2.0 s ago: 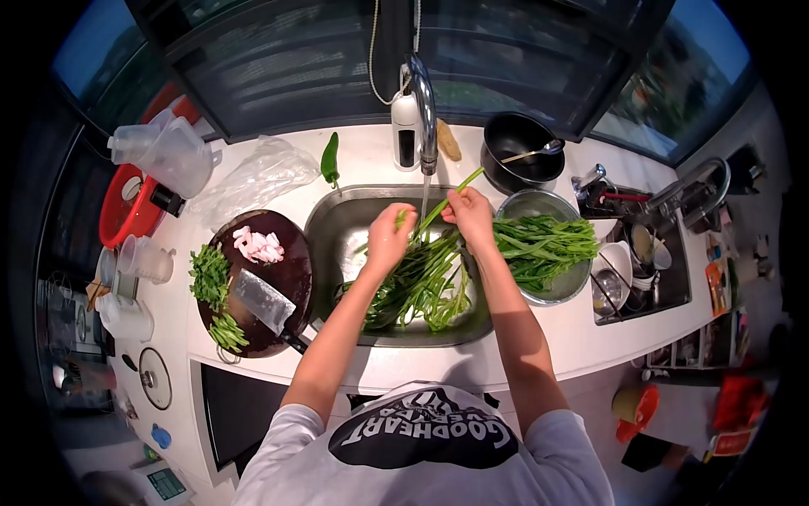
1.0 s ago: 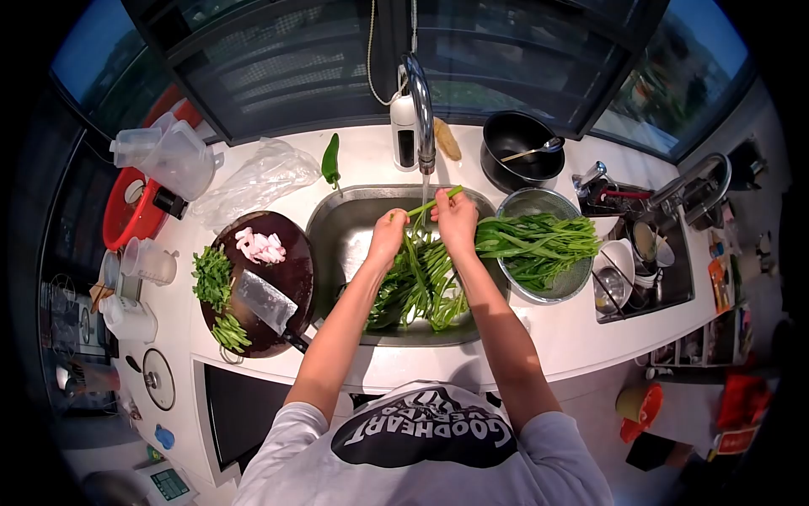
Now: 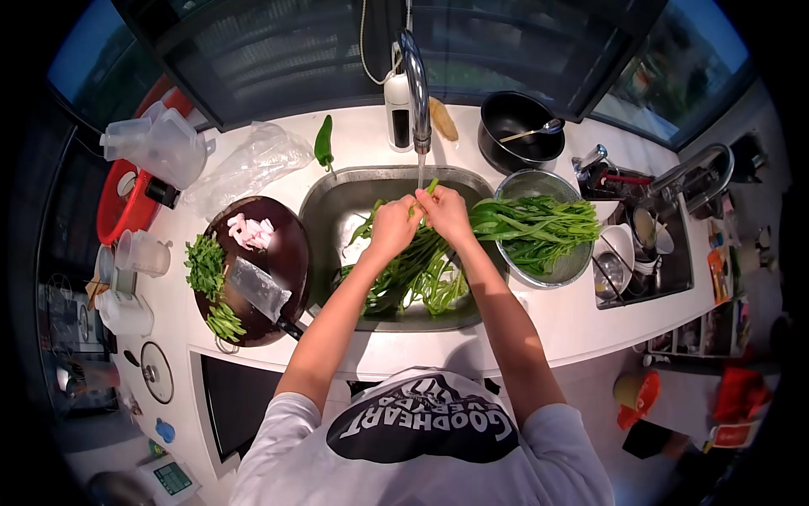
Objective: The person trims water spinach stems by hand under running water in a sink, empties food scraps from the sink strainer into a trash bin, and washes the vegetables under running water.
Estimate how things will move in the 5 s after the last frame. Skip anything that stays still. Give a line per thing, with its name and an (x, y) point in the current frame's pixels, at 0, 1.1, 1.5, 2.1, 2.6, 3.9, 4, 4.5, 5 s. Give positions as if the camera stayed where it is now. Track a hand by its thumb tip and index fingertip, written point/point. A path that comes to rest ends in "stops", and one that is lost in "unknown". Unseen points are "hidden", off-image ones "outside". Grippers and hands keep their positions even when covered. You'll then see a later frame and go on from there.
bunch of water spinach stalks: (415, 215) (408, 221) (409, 219) (422, 207) (427, 198) (427, 200) (428, 200) (427, 196) (417, 204)
left hand: (418, 205)/(414, 207) (434, 198)/(428, 196) (415, 211)/(415, 210) (386, 245)/(383, 236) (415, 206)/(416, 201) (418, 213)/(415, 207) (417, 213)/(411, 211) (383, 206)/(384, 212) (423, 202)/(417, 198)
right hand: (418, 192)/(422, 203) (435, 248)/(440, 252) (416, 204)/(421, 213) (476, 132)/(472, 143) (474, 144)/(465, 148) (445, 167)/(445, 163) (445, 170)/(444, 167) (459, 168)/(460, 168) (426, 185)/(427, 183)

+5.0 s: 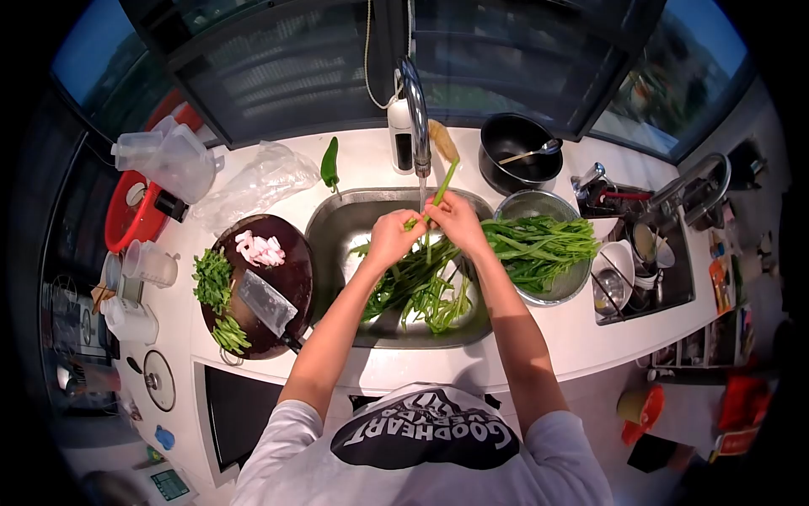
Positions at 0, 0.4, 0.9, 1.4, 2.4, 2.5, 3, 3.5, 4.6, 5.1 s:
bunch of water spinach stalks: (418, 225) (414, 230) (415, 240) (393, 224) (410, 247) (408, 238) (424, 226) (428, 227) (425, 227) (422, 222)
left hand: (424, 223)/(419, 220) (403, 211)/(410, 220) (419, 202)/(424, 212) (375, 175)/(382, 183) (415, 248)/(413, 245) (415, 240)/(413, 237) (395, 252)/(392, 248) (422, 236)/(417, 232) (415, 239)/(411, 229) (413, 233)/(407, 231)
right hand: (427, 207)/(428, 205) (429, 202)/(427, 204) (425, 211)/(425, 208) (420, 247)/(426, 250) (425, 240)/(430, 244) (417, 224)/(421, 226) (469, 164)/(469, 176) (465, 181)/(463, 192) (458, 188)/(455, 198) (464, 185)/(459, 197)

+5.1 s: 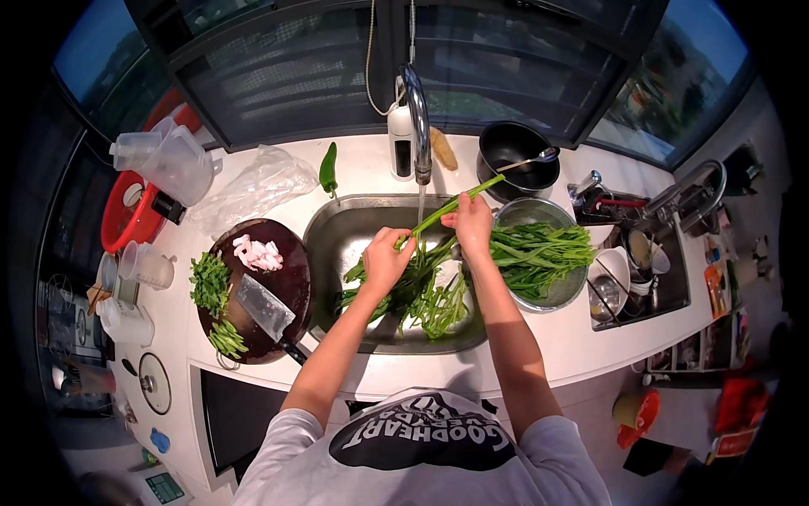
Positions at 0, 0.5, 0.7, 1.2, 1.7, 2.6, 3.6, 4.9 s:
bunch of water spinach stalks: (421, 229) (422, 236) (420, 238) (421, 233) (419, 233) (406, 240) (431, 236) (540, 247)
left hand: (411, 239)/(405, 237) (393, 229)/(387, 232) (417, 239)/(407, 232) (419, 243)/(412, 238) (385, 232)/(388, 235) (395, 212)/(400, 220) (432, 219)/(434, 211) (392, 341)/(395, 339)
right hand: (463, 192)/(457, 204) (452, 195)/(456, 208) (441, 203)/(443, 214) (443, 203)/(443, 214) (451, 202)/(446, 210) (431, 205)/(422, 209) (435, 205)/(440, 196) (517, 239)/(519, 218)

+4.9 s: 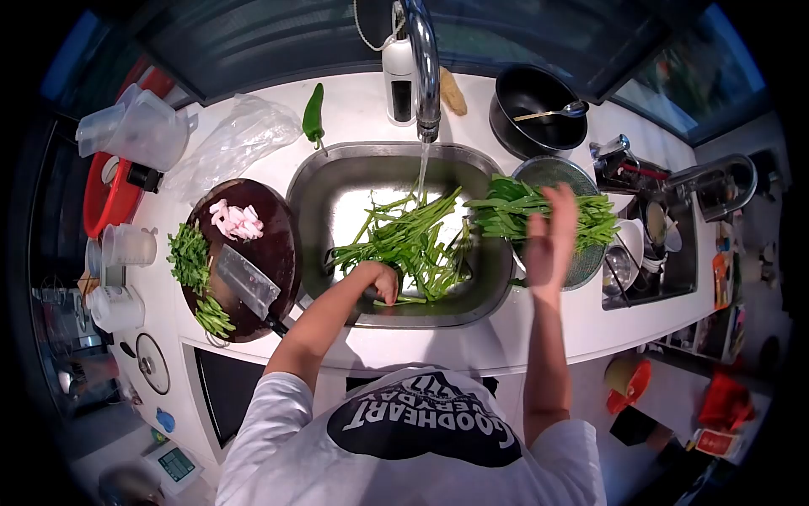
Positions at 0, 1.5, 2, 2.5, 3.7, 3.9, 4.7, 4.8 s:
left hand: (389, 304)/(392, 301) (404, 207)/(400, 212) (409, 208)/(411, 194) (410, 205)/(417, 197) (375, 182)/(379, 180) (386, 173)/(392, 166) (388, 178)/(393, 187) (373, 184)/(381, 192)
right hand: (541, 216)/(546, 191) (464, 141)/(465, 150) (465, 140)/(458, 154) (495, 139)/(488, 143) (494, 139)/(492, 151) (483, 144)/(481, 153) (477, 142)/(471, 153) (488, 133)/(481, 143)

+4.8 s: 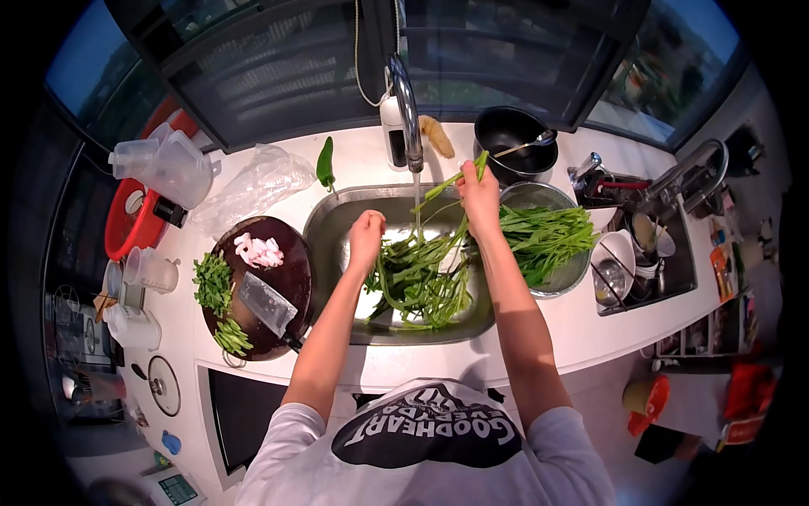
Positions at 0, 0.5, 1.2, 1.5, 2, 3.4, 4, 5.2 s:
bunch of water spinach stalks: (430, 209) (443, 235) (414, 215) (419, 215) (416, 204) (418, 217) (414, 217) (373, 218)
left hand: (377, 216)/(384, 222) (433, 252)/(428, 247) (384, 233)/(380, 238) (365, 231)/(367, 234) (414, 211)/(408, 203) (407, 207)/(404, 204) (417, 206)/(415, 208) (337, 173)/(343, 177)
right hand: (465, 164)/(461, 174) (473, 169)/(464, 177) (445, 175)/(444, 194) (470, 162)/(466, 180) (446, 173)/(440, 188) (439, 182)/(442, 197) (429, 185)/(426, 198) (419, 255)/(424, 259)

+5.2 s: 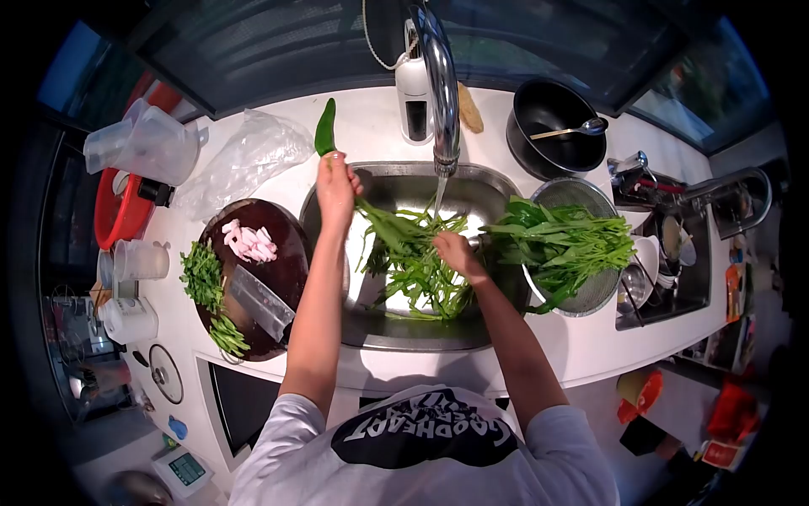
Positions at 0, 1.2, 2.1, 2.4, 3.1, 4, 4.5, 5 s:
bunch of water spinach stalks: (383, 224) (562, 233) stops
bunch of water spinach stalks: hidden (407, 253) (428, 231) (418, 242) (412, 248) (398, 238) (421, 234) (426, 249)
left hand: (338, 153)/(346, 158) (392, 278)/(392, 275) (428, 230)/(425, 227) (397, 215)/(405, 218) (420, 212)/(426, 217) (397, 220)/(402, 225) (428, 229)/(424, 225) (434, 221)/(435, 215)
right hand: (433, 241)/(438, 244) (441, 222)/(439, 224) (446, 204)/(449, 214) (455, 197)/(458, 211) (442, 202)/(446, 213) (446, 220)/(449, 221) (442, 215)/(434, 210) (445, 224)/(443, 225)

